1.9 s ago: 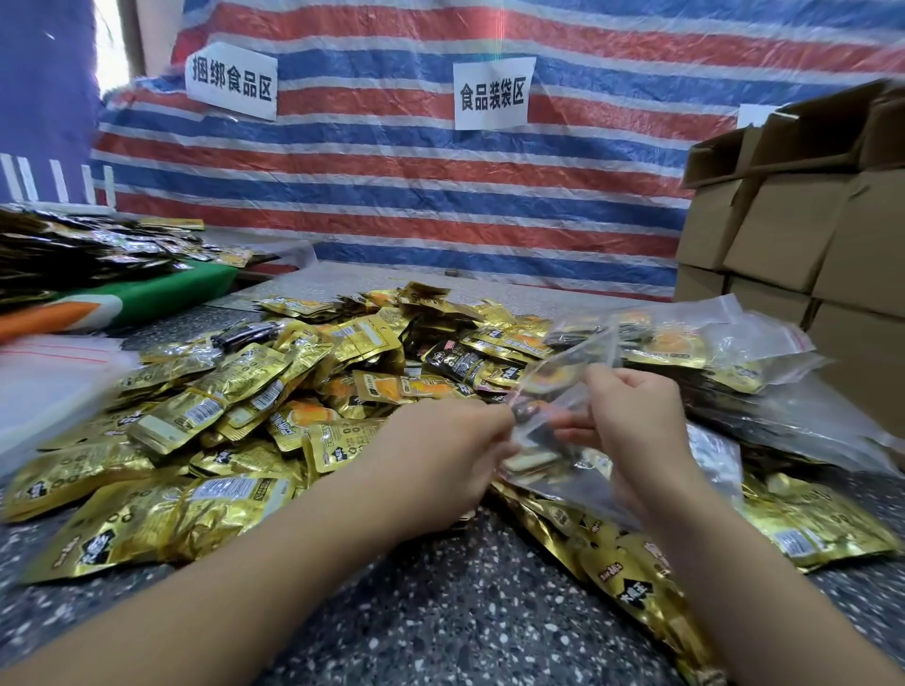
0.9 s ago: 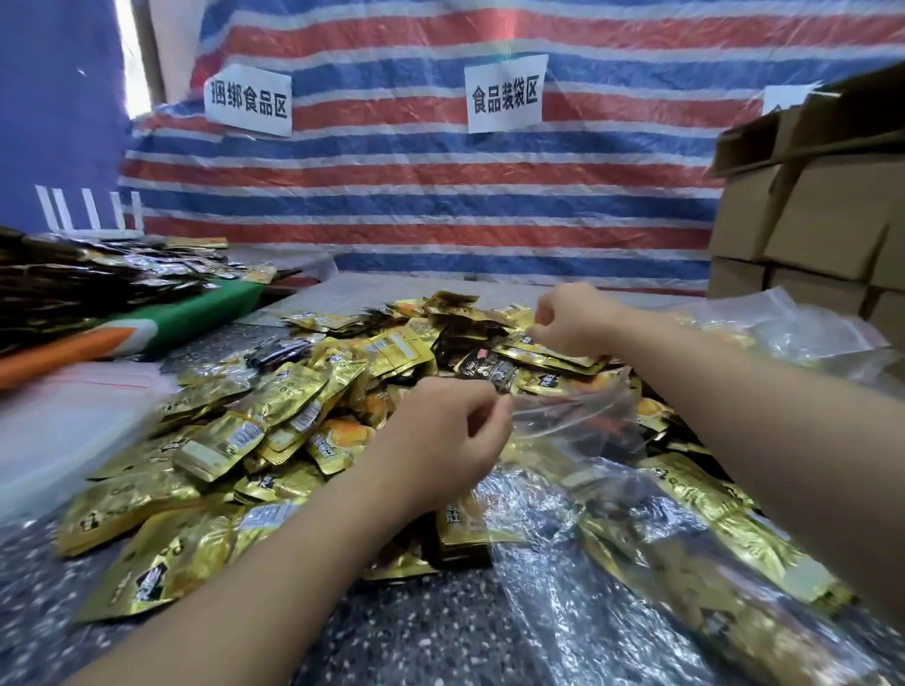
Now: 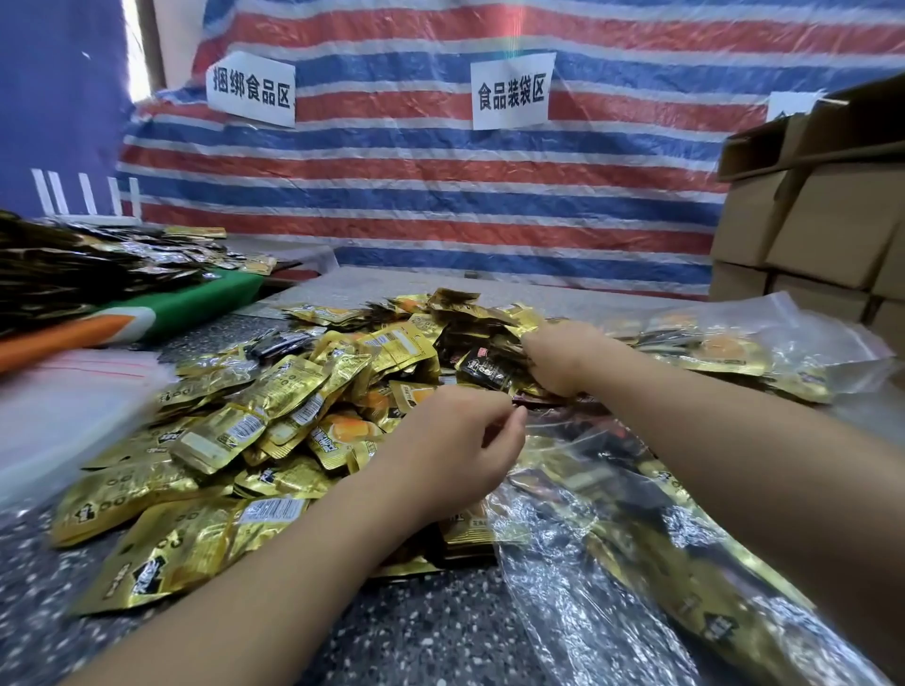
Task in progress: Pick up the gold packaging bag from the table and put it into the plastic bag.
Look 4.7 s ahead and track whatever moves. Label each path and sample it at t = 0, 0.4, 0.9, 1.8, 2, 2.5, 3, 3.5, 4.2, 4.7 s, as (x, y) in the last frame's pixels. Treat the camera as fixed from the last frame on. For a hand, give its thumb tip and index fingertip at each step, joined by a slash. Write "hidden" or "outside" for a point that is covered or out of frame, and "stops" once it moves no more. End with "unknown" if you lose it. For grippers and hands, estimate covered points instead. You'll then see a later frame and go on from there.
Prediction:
transparent zip bag: (629, 552) (628, 566) (639, 583) (528, 560) (523, 562) (530, 572) (519, 571) (561, 520) (542, 527) (541, 541)
gold packet bundle with barcode: (540, 362) (619, 278) (674, 322) (640, 417) (637, 436) (626, 500) (585, 546) (598, 550) (559, 600) (550, 602)
gold packet bundle with orange picture: (579, 389) (579, 389) (579, 389) (579, 389) (579, 389) (579, 389) (579, 389) (579, 389) (579, 389) (555, 379)
left hand: (523, 408)/(487, 447) (524, 407)/(498, 451) (540, 427)/(502, 460) (519, 370)/(532, 393) (508, 367)/(534, 398) (531, 387)/(558, 420) (526, 376)/(550, 415) (509, 337)/(531, 370) (503, 371)/(515, 404) (525, 394)/(527, 432)
right hand: (537, 359)/(537, 356) (635, 251)/(612, 277) (680, 311)/(640, 294) (622, 411)/(597, 375) (613, 430)/(586, 403) (599, 493)/(563, 455) (537, 454)/(547, 491) (637, 355)/(616, 358) (592, 362)/(586, 361) (538, 396)/(551, 381)

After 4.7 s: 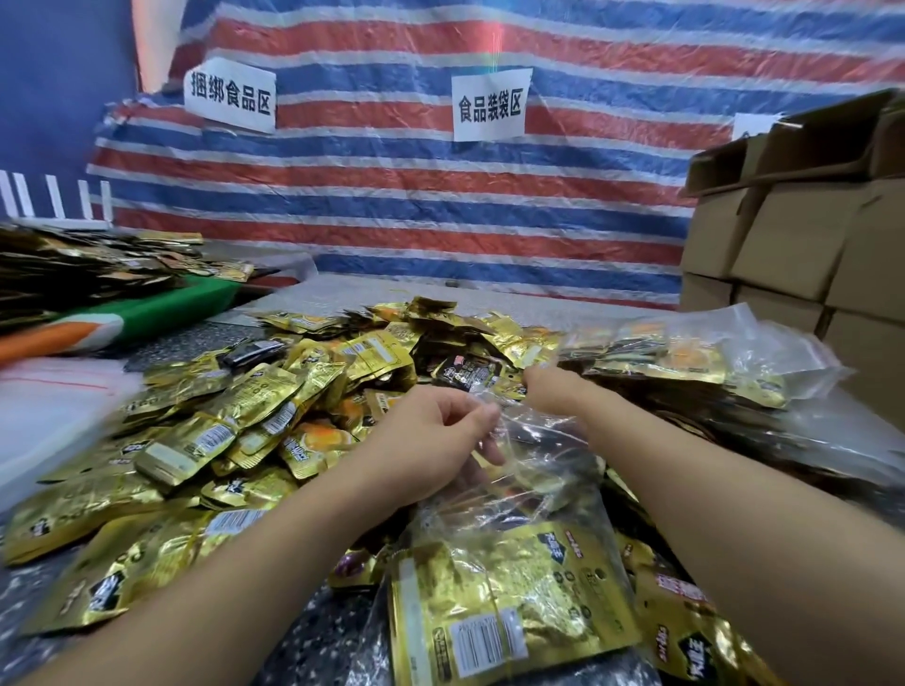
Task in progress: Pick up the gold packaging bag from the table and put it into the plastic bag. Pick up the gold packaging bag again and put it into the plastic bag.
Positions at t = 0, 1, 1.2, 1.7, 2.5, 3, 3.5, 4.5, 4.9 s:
transparent zip bag: (509, 545) (512, 538) (511, 536) (512, 539) (508, 541) (505, 538) (501, 535) (488, 536) (522, 522)
gold packet bundle with barcode: (509, 601) (512, 600) (512, 601) (513, 603) (513, 608) (510, 605) (503, 613) (484, 621) (513, 610)
gold packet bundle with orange picture: (526, 386) (559, 353) (609, 331) (673, 357) (670, 373) (626, 423) (613, 451) (542, 506) (600, 501)
left hand: (495, 401)/(497, 438) (489, 395)/(498, 426) (487, 394)/(497, 421) (501, 399)/(511, 421) (497, 392)/(514, 417) (490, 382)/(517, 412) (499, 380)/(527, 409) (481, 360)/(514, 385) (469, 337)/(513, 357)
right hand: (513, 402)/(525, 388) (563, 325)/(551, 337) (599, 318)/(581, 324) (654, 341)/(627, 326) (627, 361)/(614, 340) (583, 405)/(561, 377) (569, 435)/(544, 395) (526, 449)/(514, 460) (545, 397)/(573, 414)

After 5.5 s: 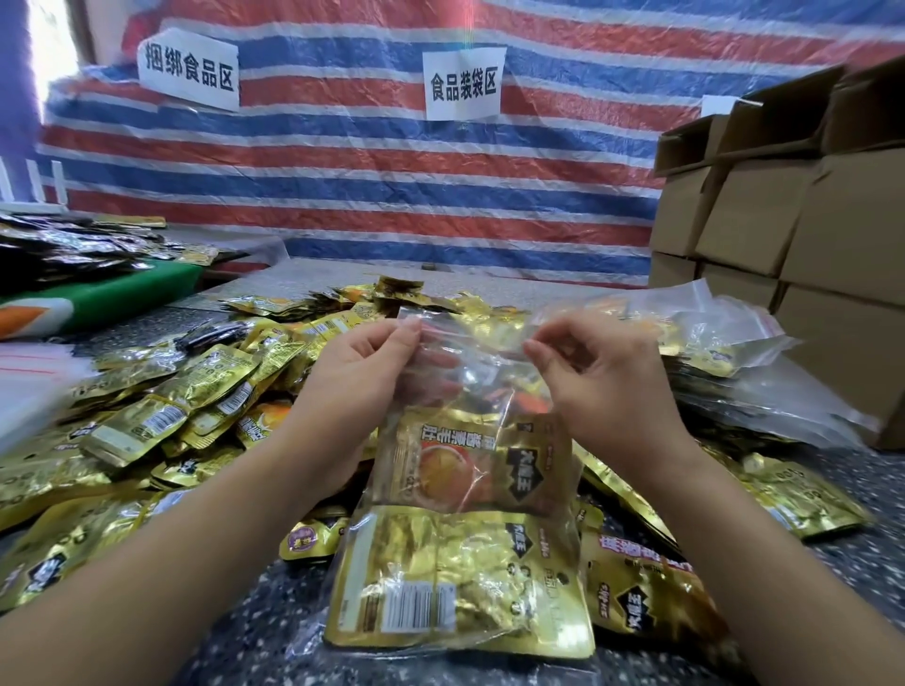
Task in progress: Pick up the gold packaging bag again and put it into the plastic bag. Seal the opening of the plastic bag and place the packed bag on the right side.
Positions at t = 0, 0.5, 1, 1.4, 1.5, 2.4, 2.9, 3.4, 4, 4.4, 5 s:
transparent zip bag: (464, 492) (461, 491) (448, 484) (435, 487) (432, 489) (416, 480) (421, 486) stops
gold packet bundle with orange picture: (478, 461) (463, 458) (463, 452) (457, 455) (456, 457) stops
left hand: (415, 323)/(448, 343) (390, 327)/(424, 338) (385, 314)/(414, 329) (397, 311)/(428, 330) (393, 309)/(429, 328) (393, 320)/(412, 339) stops
right hand: (524, 349)/(524, 348) (544, 354)/(550, 357) (555, 344)/(557, 324) (475, 322)/(477, 285) (417, 323)/(429, 310) (395, 318)/(412, 344) (394, 318)/(413, 344) (391, 319)/(403, 345) (396, 320)/(408, 344) (390, 322)/(404, 344) (398, 327)/(409, 345)

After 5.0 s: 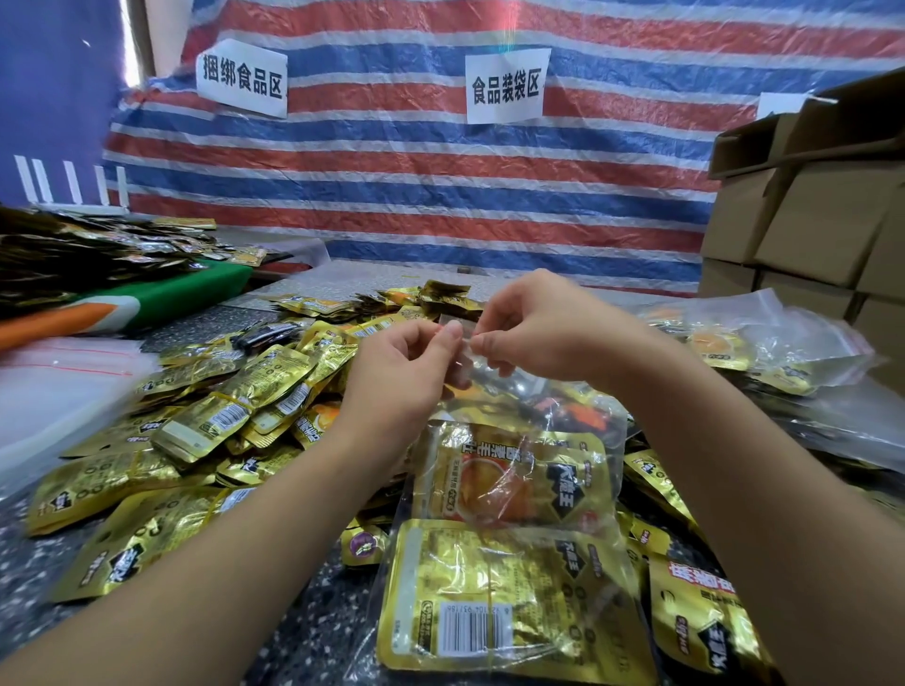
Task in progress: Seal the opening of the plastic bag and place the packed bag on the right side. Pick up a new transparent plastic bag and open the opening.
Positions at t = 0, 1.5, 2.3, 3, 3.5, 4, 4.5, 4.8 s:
transparent zip bag: (512, 509) (507, 488) (659, 320) (721, 283) stops
gold packet bundle with barcode: (512, 598) (488, 588) (592, 369) hidden hidden hidden hidden hidden
gold packet bundle with orange picture: (515, 475) (498, 462) (646, 291) hidden hidden hidden hidden hidden
transparent zip bag: hidden hidden hidden hidden hidden hidden (9, 418) (17, 397)
left hand: (452, 325)/(467, 348) (431, 298)/(446, 315) (398, 297)/(421, 314) (426, 329)/(451, 336) (434, 334)/(456, 348) (436, 318)/(425, 393) (151, 352)/(138, 328) (111, 395)/(79, 423)
right hand: (459, 334)/(471, 352) (623, 345)/(596, 353) (660, 333)/(654, 334) (692, 330)/(668, 333) (594, 329)/(584, 356) (553, 380)/(562, 445) (518, 412)/(555, 466) (541, 410)/(586, 465)

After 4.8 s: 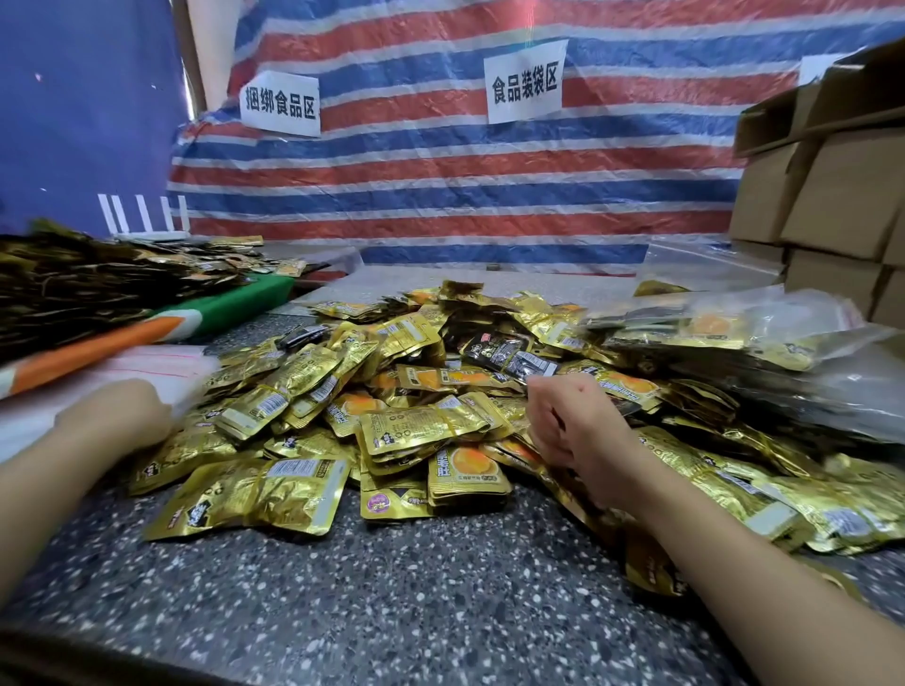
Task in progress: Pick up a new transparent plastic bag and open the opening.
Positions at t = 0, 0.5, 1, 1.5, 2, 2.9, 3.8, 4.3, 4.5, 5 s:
transparent zip bag: (113, 393) (220, 407) (485, 376) (486, 382) (485, 380) (708, 270) (612, 335) (616, 316) (618, 354) (587, 369)
left hand: (181, 392)/(158, 415) (259, 293)/(260, 336) (536, 377)/(553, 352) (573, 428)/(590, 422) (550, 423)/(573, 395) (530, 374)/(527, 369) (554, 409)/(523, 410) (509, 368)/(516, 394) (556, 390)/(538, 364) (483, 341)/(504, 360)
right hand: (522, 388)/(561, 434) (508, 363)/(530, 424) (610, 336)/(586, 373) (580, 336)/(596, 389) (574, 385)/(579, 412) (597, 316)/(592, 335) (523, 376)/(522, 399) (548, 337)/(563, 380) (571, 344)/(576, 380) (591, 347)/(605, 378)

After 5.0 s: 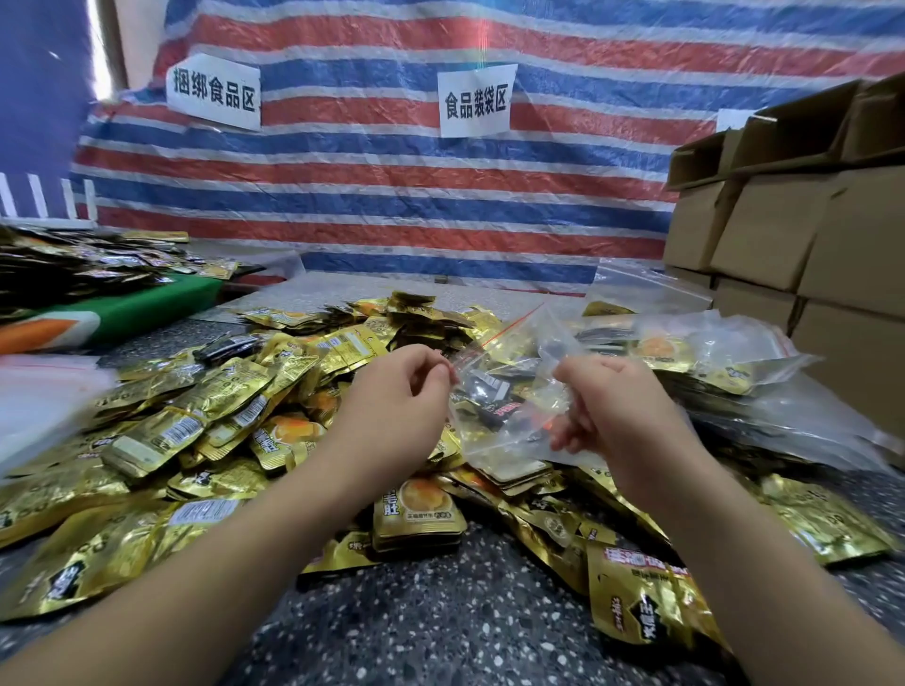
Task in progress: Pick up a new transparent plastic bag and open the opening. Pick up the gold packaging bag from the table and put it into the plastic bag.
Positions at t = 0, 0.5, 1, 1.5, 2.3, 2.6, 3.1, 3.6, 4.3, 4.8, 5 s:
transparent zip bag: (559, 396) (577, 431) (518, 416) (541, 445) (490, 414) (468, 471) (467, 471) (461, 473) (491, 589) (497, 588) (452, 577)
gold packet bundle with red lettering: (651, 601) (651, 601) (651, 601) (651, 601) (651, 601) (700, 616) (707, 585) (644, 385) (652, 331) (569, 390) (547, 438)
left hand: (440, 360)/(463, 381) (465, 384)/(462, 415) (437, 388)/(442, 408) (424, 409)/(450, 371) (363, 288)/(376, 314) (377, 301)/(384, 326) (380, 315)/(384, 348) (360, 299)/(371, 332) (463, 402)/(450, 409) (483, 401)/(474, 406) (481, 395)/(470, 397)
right hand: (553, 369)/(571, 404) (530, 386)/(554, 418) (578, 324)/(600, 302) (552, 395)/(548, 404) (557, 388)/(557, 446) (590, 577)/(625, 558) (583, 541)/(626, 508) (620, 322)/(660, 338) (676, 296)/(661, 302) (575, 351)/(563, 343) (537, 378)/(524, 362)

